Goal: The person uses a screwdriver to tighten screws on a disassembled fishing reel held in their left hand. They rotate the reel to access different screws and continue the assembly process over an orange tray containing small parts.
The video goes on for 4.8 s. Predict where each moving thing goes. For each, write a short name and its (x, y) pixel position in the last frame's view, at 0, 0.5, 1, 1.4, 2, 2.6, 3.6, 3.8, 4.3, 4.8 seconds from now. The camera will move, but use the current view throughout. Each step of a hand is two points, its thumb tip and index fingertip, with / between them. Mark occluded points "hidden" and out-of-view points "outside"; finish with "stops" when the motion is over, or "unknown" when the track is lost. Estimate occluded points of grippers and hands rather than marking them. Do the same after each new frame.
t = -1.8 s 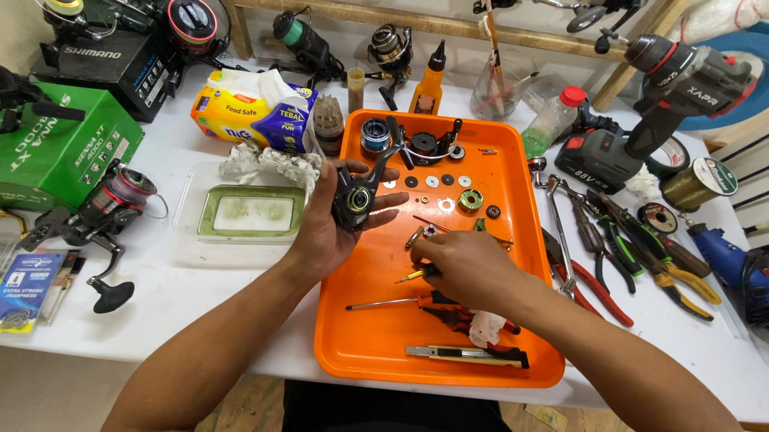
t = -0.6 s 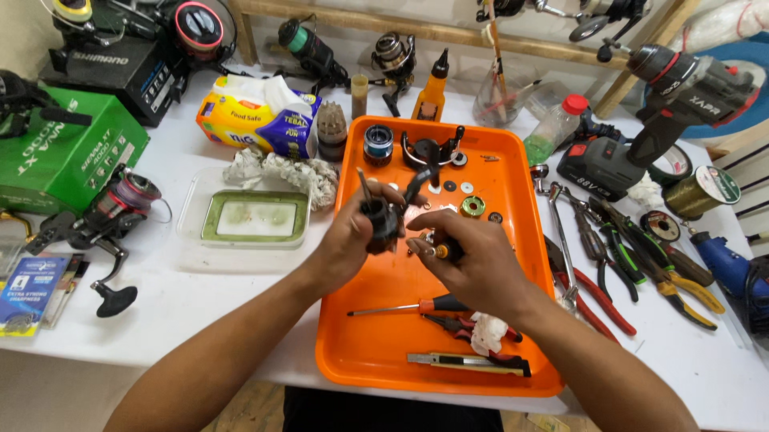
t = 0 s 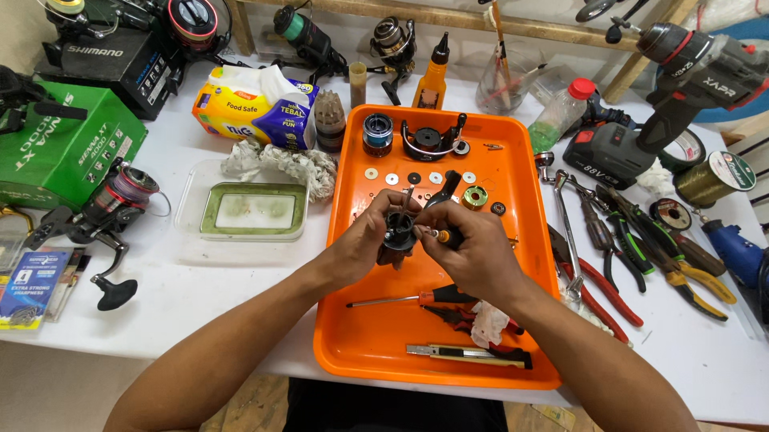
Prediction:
black fishing reel body: (398, 234) (384, 226) (377, 215) (378, 217) (371, 212) (379, 219) stops
small black screwdriver with gold collar: (446, 238) (440, 219) (428, 237) stops
left hand: (366, 215)/(415, 209) (351, 177)/(407, 202) (337, 177)/(398, 190) (346, 185)/(402, 199) (332, 173)/(396, 192) (348, 189)/(399, 202) (362, 186)/(402, 202) stops
right hand: (422, 229)/(415, 219) (439, 230)/(436, 214) (417, 236)/(414, 217) (418, 235)/(414, 219) (416, 234)/(406, 217) (416, 235)/(411, 218) (431, 234)/(425, 212) (434, 234)/(436, 205) (426, 236)/(430, 202) (422, 246)/(431, 200)

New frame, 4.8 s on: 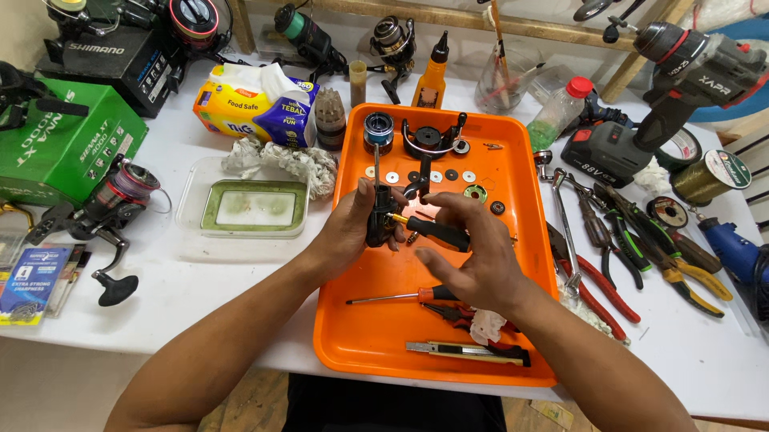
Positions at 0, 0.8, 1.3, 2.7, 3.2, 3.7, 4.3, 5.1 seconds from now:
right hand: (423, 240)/(431, 194) (433, 239)/(429, 201) (434, 233)/(425, 207) (441, 225)/(434, 212) (441, 232)/(436, 217) (428, 243)/(422, 230) (428, 239)/(416, 231) (442, 235)/(431, 207)

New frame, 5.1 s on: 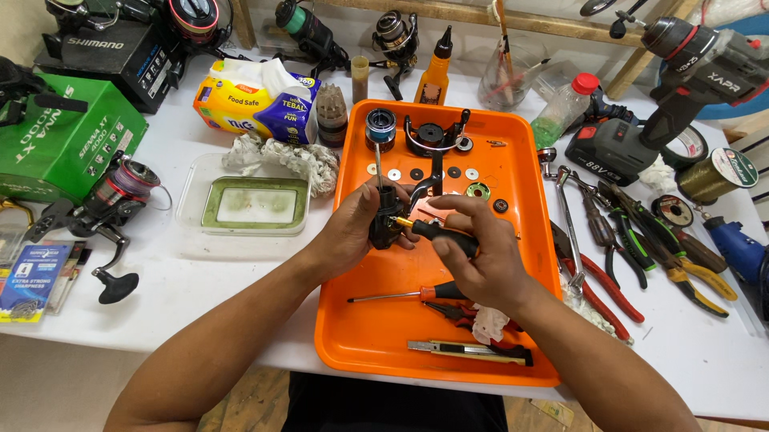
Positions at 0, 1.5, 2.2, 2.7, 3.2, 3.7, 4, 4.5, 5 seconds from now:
small black screwdriver with gold collar: (431, 232) (447, 223) stops
left hand: (365, 183)/(405, 197) (366, 192)/(408, 198) (372, 191)/(406, 198) (382, 199)/(410, 200) (379, 204)/(406, 199) (384, 214)/(408, 201) (371, 213)/(408, 195) (371, 207)/(406, 195) (367, 204)/(407, 199)
right hand: (445, 234)/(434, 206) (446, 229)/(445, 217) (438, 235)/(434, 211) (444, 228)/(442, 224) (451, 218)/(431, 208) (441, 222)/(426, 208) (449, 231)/(441, 205) (446, 228)/(427, 222) (460, 225)/(440, 207)

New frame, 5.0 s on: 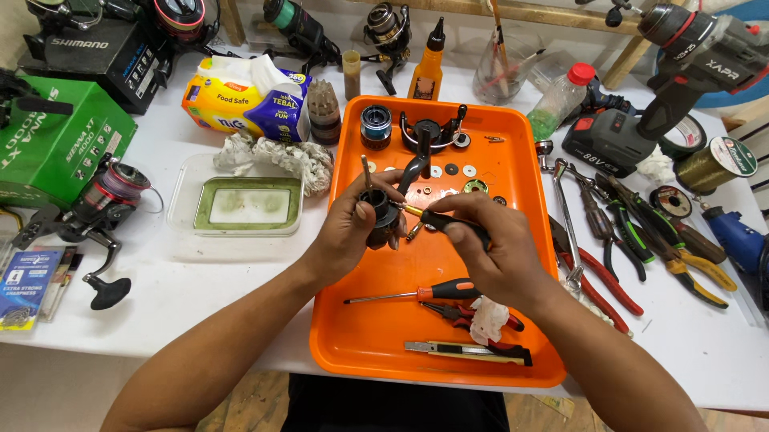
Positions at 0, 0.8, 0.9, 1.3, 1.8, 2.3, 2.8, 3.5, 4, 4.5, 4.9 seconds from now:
left hand: (358, 204)/(401, 196) (361, 196)/(402, 195) (358, 194)/(397, 195) (366, 198)/(401, 197) (362, 195)/(399, 198) (403, 232)/(396, 203) (409, 235)/(394, 201) (412, 231)/(397, 203) (408, 232)/(394, 199) (399, 222)/(398, 199) (396, 220)/(402, 194)
right hand: (454, 222)/(433, 205) (459, 219)/(440, 200) (444, 224)/(438, 194) (469, 209)/(446, 201) (442, 224)/(441, 194) (453, 221)/(453, 191) (461, 218)/(456, 188) (444, 228)/(451, 190) (445, 225)/(453, 189) stops

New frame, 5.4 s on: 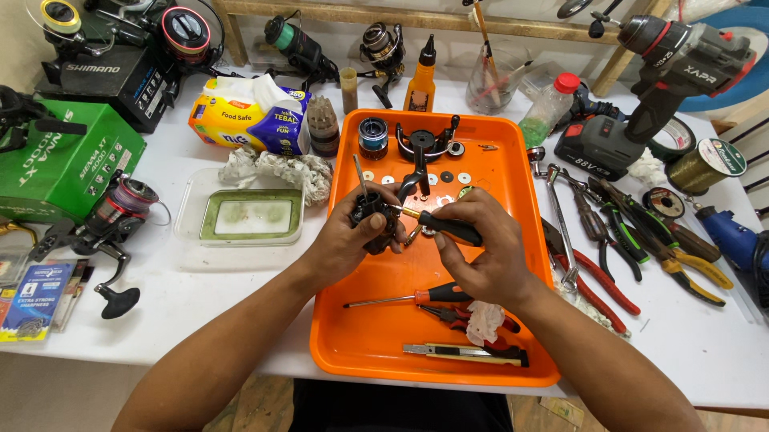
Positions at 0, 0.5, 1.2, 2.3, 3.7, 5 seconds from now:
black fishing reel body: (375, 221) (370, 220) (370, 219) (378, 226) (383, 227) (351, 202)
small black screwdriver with gold collar: (437, 223) (440, 229) (437, 229) (429, 258) stops
left hand: (384, 212)/(395, 199) (377, 205)/(391, 198) (382, 206)/(390, 198) (368, 205)/(393, 203) (373, 205)/(406, 202) (313, 173)/(368, 181)
right hand: (439, 229)/(432, 212) (447, 226)/(436, 216) (437, 228)/(437, 201) (436, 246)/(443, 246) (424, 228)/(424, 228) (407, 219)/(411, 214)

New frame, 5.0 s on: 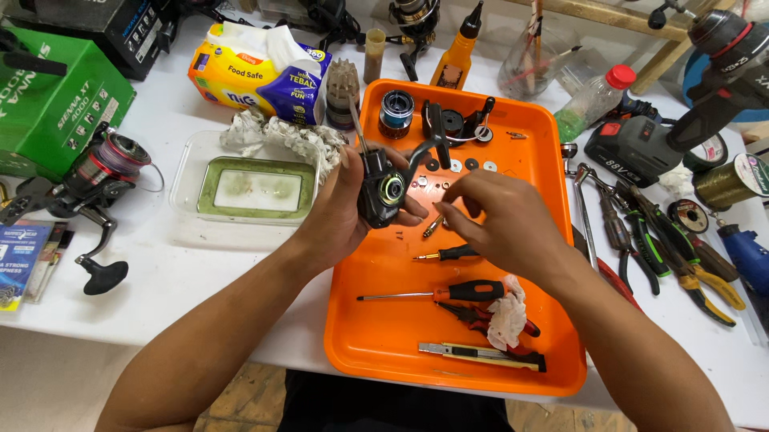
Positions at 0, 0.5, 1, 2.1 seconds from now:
black fishing reel body: (383, 190) (385, 187) (387, 187) (417, 219)
left hand: (347, 153)/(403, 166) (347, 154)/(404, 166) (345, 156)/(405, 168) (424, 250)/(442, 193)

